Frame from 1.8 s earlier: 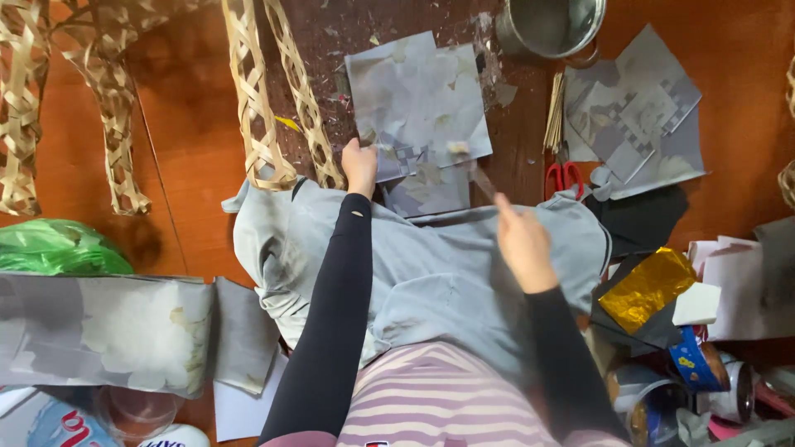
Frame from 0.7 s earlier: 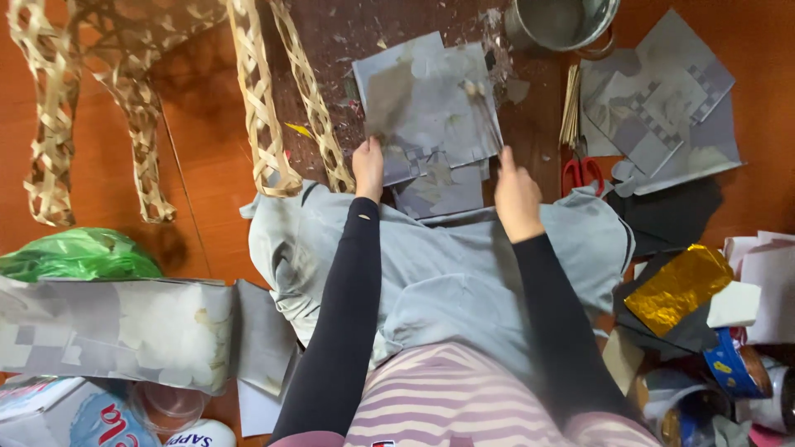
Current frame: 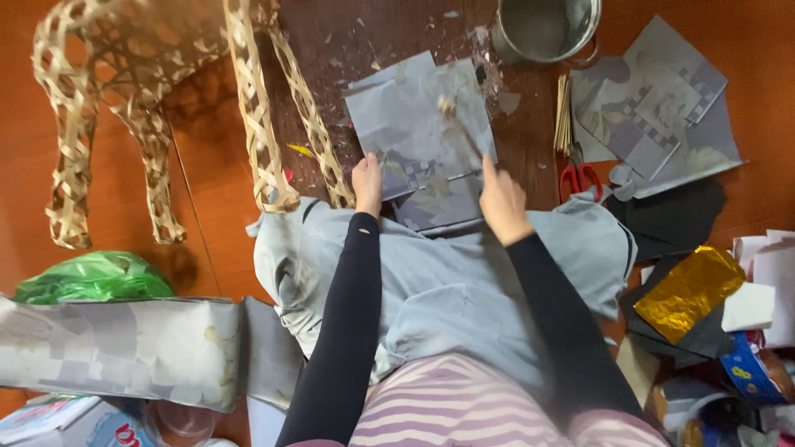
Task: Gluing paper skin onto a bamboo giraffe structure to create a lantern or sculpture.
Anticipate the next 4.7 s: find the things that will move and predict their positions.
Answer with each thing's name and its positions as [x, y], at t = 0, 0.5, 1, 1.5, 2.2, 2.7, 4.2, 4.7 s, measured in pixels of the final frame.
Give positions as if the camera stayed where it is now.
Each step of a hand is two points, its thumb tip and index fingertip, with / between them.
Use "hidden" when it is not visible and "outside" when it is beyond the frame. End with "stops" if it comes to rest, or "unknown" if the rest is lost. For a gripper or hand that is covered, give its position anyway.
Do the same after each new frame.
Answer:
long wooden glue brush: [466, 134] [584, 36] [499, 102] [366, 146] [391, 197] [396, 204] [411, 126] [387, 113]
grey patterned paper sheet: [422, 128] [419, 128] [416, 128] [414, 125] [419, 117] [420, 124] [417, 110] [418, 108]
right hand: [490, 186]/[488, 154] [560, 62]/[561, 65] [514, 152]/[498, 145] [409, 173]/[392, 152] [428, 235]/[418, 211] [432, 235]/[428, 217] [436, 160]/[434, 145] [424, 145]/[413, 122]

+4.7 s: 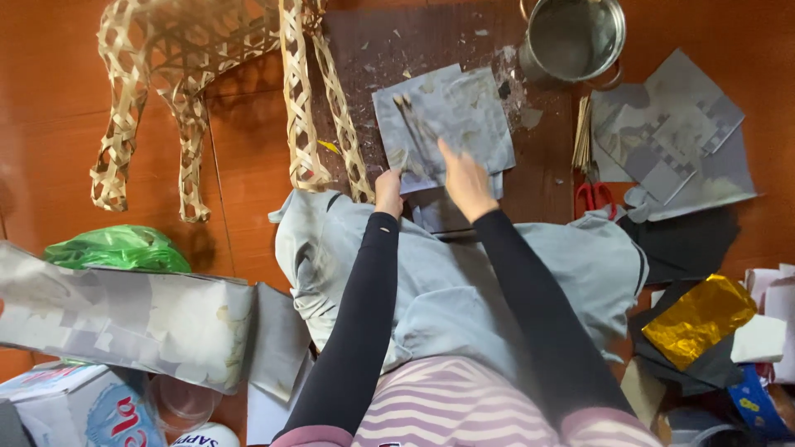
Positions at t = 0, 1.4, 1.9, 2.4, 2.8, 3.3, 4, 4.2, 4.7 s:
woven bamboo animal frame: [217, 37] [217, 37] [217, 37] outside [238, 158] [392, 199] [398, 174] [383, 164] [389, 155]
long wooden glue brush: [419, 129] hidden hidden hidden hidden hidden [589, 72] stops
grey patterned paper sheet: [446, 127] [456, 118] [490, 158] [558, 178] [602, 185] [657, 214] [481, 163] [465, 162] [467, 160]
left hand: [400, 168]/[406, 166] [416, 151]/[425, 153] [354, 125]/[315, 108] outside outside [309, 49]/[335, 48] [444, 146]/[442, 130] [417, 130]/[407, 137] [430, 131]/[428, 128]
right hand: [451, 163]/[442, 140] [499, 156]/[466, 164] [548, 156]/[520, 145] [623, 201]/[593, 172] [659, 216]/[634, 188] [610, 261]/[620, 219] [451, 228]/[445, 178] [468, 237]/[467, 184] [475, 207]/[492, 143]

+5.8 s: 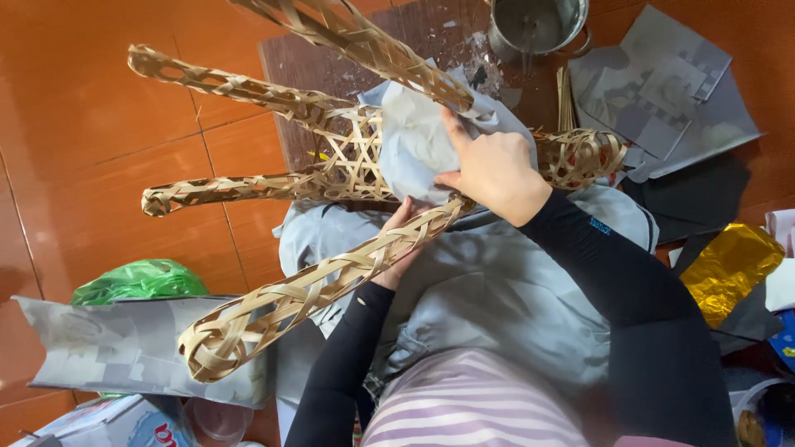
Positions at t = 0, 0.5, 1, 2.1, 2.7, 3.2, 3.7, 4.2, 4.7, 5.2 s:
woven bamboo animal frame: [366, 155] [368, 155] [369, 154] [365, 160] [359, 150] [357, 146] [351, 144] [348, 141] [359, 133] [363, 148]
grey patterned paper sheet: [432, 143] [432, 146] [432, 150] [435, 157] [440, 146] [439, 150] [433, 156] [427, 157] [445, 121] [433, 122]
left hand: [403, 200]/[429, 208] [397, 205]/[416, 204] [386, 208]/[370, 202] [445, 88]/[437, 85] [434, 148]/[439, 114] [432, 143]/[441, 111] [431, 126]/[443, 113] [431, 117]/[440, 111] [424, 134]/[425, 98] [439, 179]/[446, 145]
right hand: [439, 185]/[448, 103] [449, 192]/[451, 106] [450, 193]/[454, 108] [452, 201]/[453, 124] [442, 183]/[449, 119] [446, 188]/[445, 130] [444, 184]/[442, 125] [443, 178]/[442, 122] [464, 104]/[469, 74] [468, 83]/[482, 73]

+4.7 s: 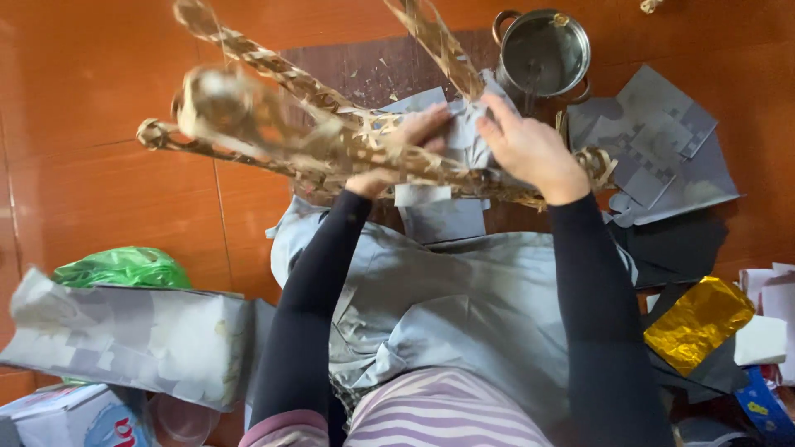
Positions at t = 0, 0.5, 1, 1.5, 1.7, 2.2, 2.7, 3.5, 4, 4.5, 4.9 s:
woven bamboo animal frame: [379, 143] [381, 158] [380, 159] [379, 158] [379, 158] [380, 161] [380, 149] [377, 165] [389, 161] stops
grey patterned paper sheet: [462, 139] [451, 139] [443, 141] [442, 143] [441, 146] [445, 142] [440, 140] [460, 196] [472, 200] stops
left hand: [441, 149]/[445, 116] [451, 193]/[461, 162] [467, 200]/[465, 168] [491, 223]/[476, 189] [476, 247]/[476, 219] [426, 192]/[443, 207] [460, 206]/[471, 206] [466, 185]/[471, 146] [465, 184]/[471, 183] [476, 189]/[458, 172] [481, 185]/[462, 167]
right hand: [483, 124]/[488, 99] [488, 106]/[500, 99] [483, 108]/[498, 98] [481, 111]/[496, 99] [483, 113]/[499, 93] [480, 120]/[495, 96] [474, 126]/[491, 98] [496, 204]/[498, 162] [506, 156]/[499, 153] [523, 155]/[524, 160] [524, 177]/[527, 168]

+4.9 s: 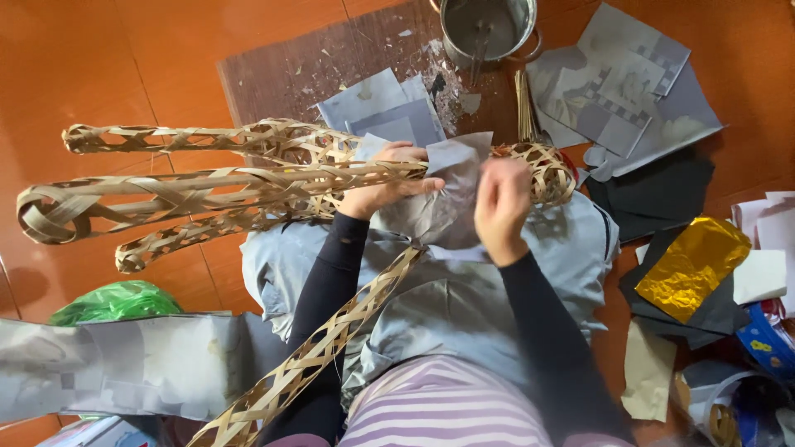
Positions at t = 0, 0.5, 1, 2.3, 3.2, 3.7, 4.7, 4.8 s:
woven bamboo animal frame: [342, 176] [339, 179] [335, 183] [243, 180] [208, 205] [204, 207] [184, 211] [183, 213]
grey patterned paper sheet: [441, 201] [426, 210] [428, 218] [302, 149] [252, 171] [249, 171] [222, 178] [223, 179]
left hand: [442, 186]/[422, 167] [439, 192]/[436, 138] [441, 199]/[434, 129] [215, 97]/[246, 67] [97, 141]/[154, 96] [103, 144]/[158, 102] [63, 146]/[140, 110] [64, 149]/[139, 111]
right hand: [484, 172]/[486, 162] [431, 212]/[444, 159] [443, 195]/[427, 164] [367, 265]/[361, 227] [339, 222]/[356, 184] [346, 183]/[350, 181] [331, 198]/[338, 199] [331, 197]/[338, 201]

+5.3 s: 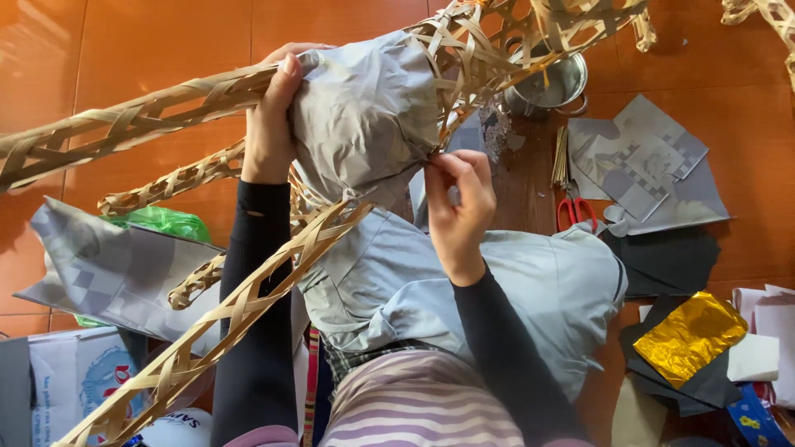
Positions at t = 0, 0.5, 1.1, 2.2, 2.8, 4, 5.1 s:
woven bamboo animal frame: [329, 137] [339, 139] [343, 145] [363, 69] [359, 84] [336, 86] [336, 86]
grey patterned paper sheet: [366, 118] [375, 119] [380, 124] [290, 48] [299, 71] stops
grey checkered paper sheet: hidden hidden hidden [411, 169] [411, 169] [447, 173] [467, 175]
left hand: [292, 62]/[327, 57] [304, 63]/[339, 63] [306, 68]/[333, 67] [209, 45]/[236, 30] [296, 147]/[322, 143] [436, 222]/[432, 219] [415, 207]/[420, 199]
right hand: [431, 165]/[437, 158] [435, 163]/[449, 162] [437, 181]/[430, 164] [453, 216]/[436, 230] [408, 166]/[398, 162] [451, 219]/[449, 218] [556, 152]/[543, 155]

